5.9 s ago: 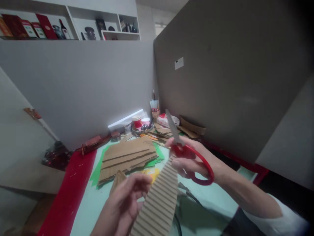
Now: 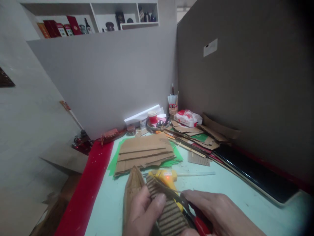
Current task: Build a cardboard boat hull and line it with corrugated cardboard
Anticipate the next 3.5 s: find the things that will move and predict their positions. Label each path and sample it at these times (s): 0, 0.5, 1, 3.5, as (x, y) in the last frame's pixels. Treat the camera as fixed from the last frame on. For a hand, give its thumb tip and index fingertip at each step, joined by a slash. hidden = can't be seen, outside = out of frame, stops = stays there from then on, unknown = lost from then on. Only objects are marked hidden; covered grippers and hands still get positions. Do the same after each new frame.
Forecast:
red-handled scissors: hidden (197, 225) outside (222, 176)
corrugated cardboard liner: (168, 214) (174, 223) outside (121, 217)

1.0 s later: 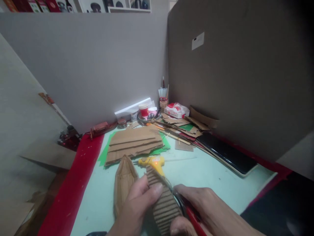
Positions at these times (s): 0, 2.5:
red-handled scissors: (184, 206) (201, 158)
corrugated cardboard liner: (163, 205) (112, 199)
left hand: (163, 184)/(170, 175) (113, 163)/(112, 168)
right hand: (175, 226)/(180, 222) (166, 181)/(173, 184)

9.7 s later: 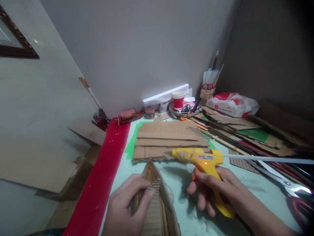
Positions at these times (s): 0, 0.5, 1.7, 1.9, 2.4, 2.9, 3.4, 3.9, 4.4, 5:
corrugated cardboard liner: (154, 213) (153, 216) outside outside outside outside outside outside outside outside
cardboard boat hull: (166, 208) (166, 216) outside outside outside outside outside outside outside outside
yellow hot glue gun: (206, 165) (192, 176) stops
left hand: (149, 189)/(152, 193) (154, 189)/(156, 193) (167, 206)/(174, 223) (167, 207)/(176, 225) (165, 216)/(168, 234) (168, 220)/(176, 234) (168, 219)/outside (169, 220)/outside (168, 222)/outside (179, 208)/(190, 202)
right hand: (190, 169)/(191, 190) (192, 184)/(207, 205) (177, 187)/(179, 193) (176, 189)/(180, 197) (176, 199)/(180, 206) (181, 202)/(181, 206) (181, 204)/(178, 201) (179, 208)/(180, 204) (186, 210)/(180, 207) (187, 206)/(185, 202)

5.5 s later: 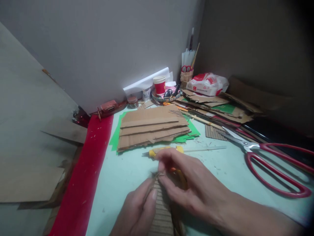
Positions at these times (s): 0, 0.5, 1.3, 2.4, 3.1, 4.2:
corrugated cardboard liner: (162, 215) (163, 218) (162, 213) (150, 192) (161, 201) (152, 194)
cardboard boat hull: (177, 220) (178, 223) (179, 216) (164, 196) (175, 204) (165, 196)
left hand: (158, 184)/(168, 180) (159, 187)/(168, 199) (158, 184)/(161, 172) (155, 187)/(157, 169) (169, 205)/(168, 179) (161, 190)/(157, 174)
right hand: (162, 177)/(154, 162) (166, 178)/(166, 176) (168, 167)/(171, 164) (176, 152)/(170, 158) (166, 164)/(166, 177) (205, 118)/(203, 132)

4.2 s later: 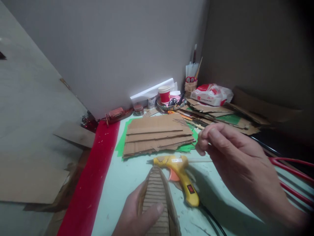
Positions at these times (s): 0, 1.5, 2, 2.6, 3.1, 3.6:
corrugated cardboard liner: (156, 203) (162, 209) (141, 198) (130, 188) (124, 181) (126, 181)
cardboard boat hull: (169, 206) (176, 211) (155, 198) (136, 193) (130, 186) (132, 186)
left hand: (165, 199)/(161, 182) (169, 210)/(167, 187) (140, 171)/(143, 166) (121, 163)/(117, 156) (111, 162)/(107, 151) (112, 162)/(106, 151)
right hand: (207, 131)/(205, 144) (170, 172)/(180, 188) (173, 165)/(186, 190) (161, 183)/(165, 195) (166, 190)/(167, 206) (164, 191)/(180, 213)

